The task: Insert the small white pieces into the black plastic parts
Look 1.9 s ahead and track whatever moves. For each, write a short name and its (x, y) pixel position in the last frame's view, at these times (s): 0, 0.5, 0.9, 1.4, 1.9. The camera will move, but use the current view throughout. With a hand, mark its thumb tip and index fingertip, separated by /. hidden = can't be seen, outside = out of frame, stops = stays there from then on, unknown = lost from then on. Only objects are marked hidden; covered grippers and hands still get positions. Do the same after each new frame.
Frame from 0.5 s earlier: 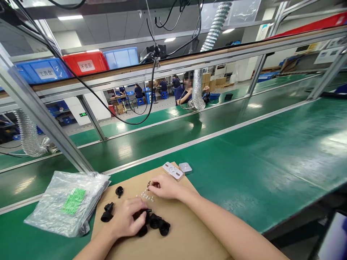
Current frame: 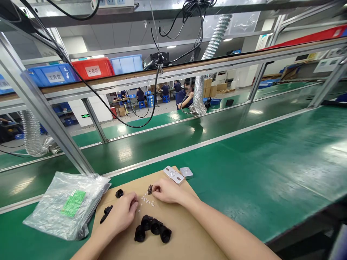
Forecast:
left hand: (136, 202)/(137, 207) (136, 208)/(139, 216) (140, 207)/(142, 215) (138, 209)/(139, 216) (143, 195)/(142, 204)
right hand: (158, 193)/(155, 196) (156, 192)/(154, 195) (156, 192)/(155, 195) (155, 192)/(154, 194) (146, 194)/(146, 195)

